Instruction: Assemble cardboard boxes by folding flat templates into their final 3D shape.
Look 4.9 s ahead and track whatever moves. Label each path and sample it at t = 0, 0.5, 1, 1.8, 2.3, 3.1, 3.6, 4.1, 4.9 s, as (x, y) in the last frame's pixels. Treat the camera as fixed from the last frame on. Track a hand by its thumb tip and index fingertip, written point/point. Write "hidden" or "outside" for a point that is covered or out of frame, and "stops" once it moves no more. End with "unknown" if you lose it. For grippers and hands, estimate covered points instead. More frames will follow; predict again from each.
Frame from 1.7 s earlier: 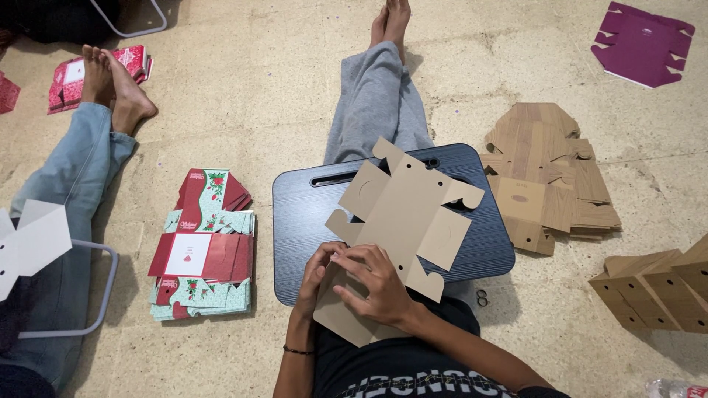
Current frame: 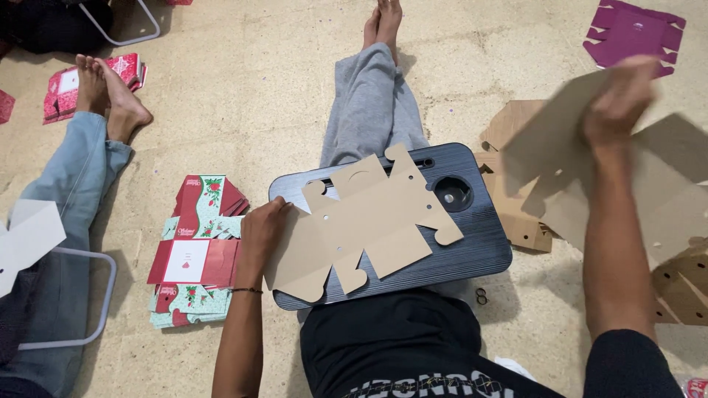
brown cardboard box template: (603, 171) (557, 239) stops
brown cardboard box template: (361, 224) (362, 226) (322, 207) (331, 201) (359, 195) (365, 193) (367, 193) (365, 212) (367, 224)
left hand: (288, 206)/(275, 216) (277, 223)/(259, 211) (248, 259)/(243, 251) (335, 270)/(343, 272) (362, 272)/(353, 264) (369, 260)/(372, 262) (362, 256)/(366, 256) (356, 238)/(355, 239) (393, 258)/(373, 226)
right hand: (632, 74)/(633, 64) (457, 179)/(460, 168) (405, 243)/(411, 221) (362, 277)/(362, 258) (380, 258)/(383, 261) (376, 261)/(379, 261) (384, 256)/(380, 257) (384, 232)/(390, 233) (378, 225)/(387, 227)

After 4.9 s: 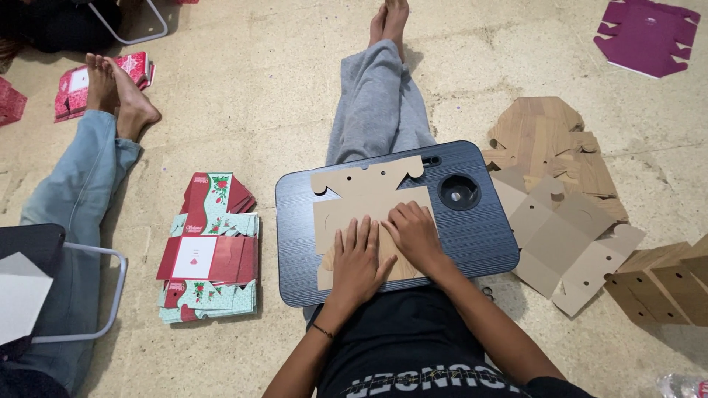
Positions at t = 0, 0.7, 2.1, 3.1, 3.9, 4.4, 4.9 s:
brown cardboard box template: (371, 221) (374, 224) (375, 225) (375, 228) (354, 229) (366, 221) (354, 216)
left hand: (397, 255)/(376, 223) (389, 288)/(377, 227) (366, 289)/(361, 231) (380, 285)/(366, 233) (319, 256)/(301, 236) (345, 244)/(308, 232) (330, 243)/(330, 249)
right hand: (382, 222)/(390, 224) (388, 285)/(384, 232) (403, 284)/(391, 231) (386, 231)/(384, 231) (407, 197)/(402, 209) (401, 207)/(397, 215) (404, 192)/(411, 187)

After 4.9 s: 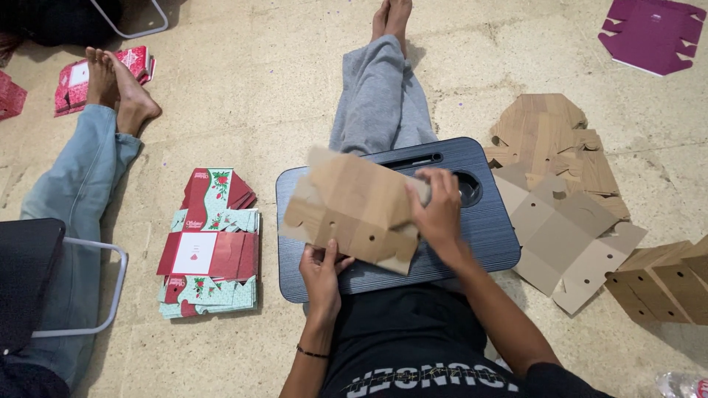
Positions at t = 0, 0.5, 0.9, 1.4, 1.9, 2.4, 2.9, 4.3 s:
brown cardboard box template: (356, 212) (379, 224) (376, 216) (371, 204) (371, 212) (373, 211) (365, 217) (405, 222)
left hand: (332, 239)/(332, 245) (359, 247)/(358, 246) (369, 250)/(372, 273) (362, 245)/(371, 266) (344, 240)/(355, 264) (342, 239)/(349, 265) (361, 250)/(362, 256) (360, 241)/(342, 224)
right hand: (407, 189)/(414, 183) (380, 245)/(383, 273) (373, 251)/(381, 277) (388, 235)/(376, 265) (387, 238)/(380, 267) (389, 239)/(387, 270) (371, 253)/(379, 280) (409, 224)/(407, 224)

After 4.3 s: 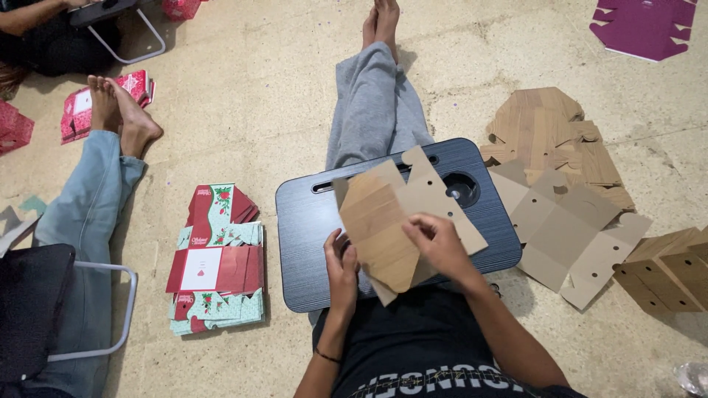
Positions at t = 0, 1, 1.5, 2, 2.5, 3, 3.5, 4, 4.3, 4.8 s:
brown cardboard box template: (398, 223) (382, 234) (378, 239) stops
left hand: (355, 246)/(337, 229) (355, 267)/(314, 249) (356, 268)/(317, 248) (352, 266)/(315, 245) (351, 266)/(314, 241) (352, 263)/(316, 241) (351, 262)/(316, 240) (355, 264)/(321, 238) (356, 264)/(323, 237) (348, 266)/(319, 239)
right hand: (402, 226)/(400, 226) (423, 217)/(439, 199) (421, 230)/(426, 214) (409, 234)/(402, 224) (407, 212)/(407, 196) (400, 218)/(409, 208) (414, 235)/(414, 224) (414, 249)/(420, 228) (413, 232)/(419, 228) (403, 225)/(410, 205)

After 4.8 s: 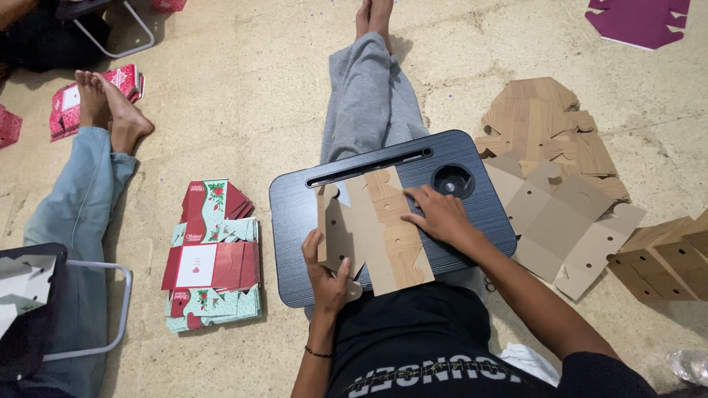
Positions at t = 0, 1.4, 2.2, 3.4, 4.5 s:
brown cardboard box template: (373, 233) (368, 229) (359, 234) (353, 234) (353, 233)
left hand: (347, 259)/(317, 232) (293, 256)/(282, 245) (317, 233)/(297, 222) (405, 189)/(407, 190) (397, 190)/(396, 195)
right hand: (402, 216)/(408, 196) (429, 205)/(436, 178) (429, 190)/(406, 188) (409, 186)/(418, 197) (408, 186)/(419, 198)

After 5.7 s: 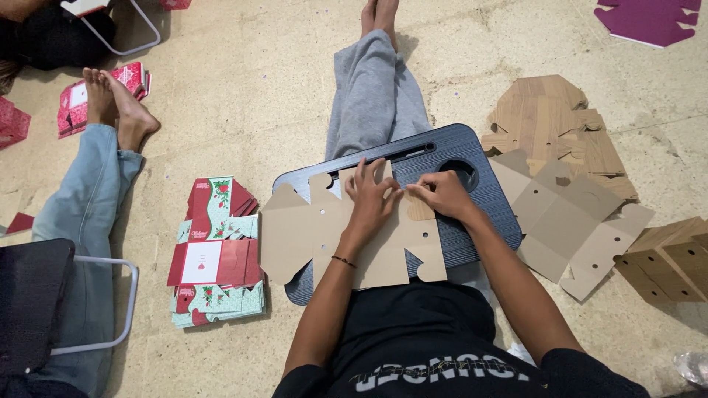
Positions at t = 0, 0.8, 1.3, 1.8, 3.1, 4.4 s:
brown cardboard box template: (354, 231) (357, 227) (362, 221) (357, 222) (383, 222) (365, 229)
left hand: (402, 192)/(399, 191) (360, 170)/(340, 155) (378, 198)/(375, 180) (372, 184)/(368, 182) (343, 165)/(335, 164) (331, 191)/(336, 190)
right hand: (407, 185)/(417, 194) (414, 175)/(421, 188) (425, 171)/(424, 176) (392, 179)/(398, 185) (401, 179)/(411, 185) (376, 225)/(375, 193)

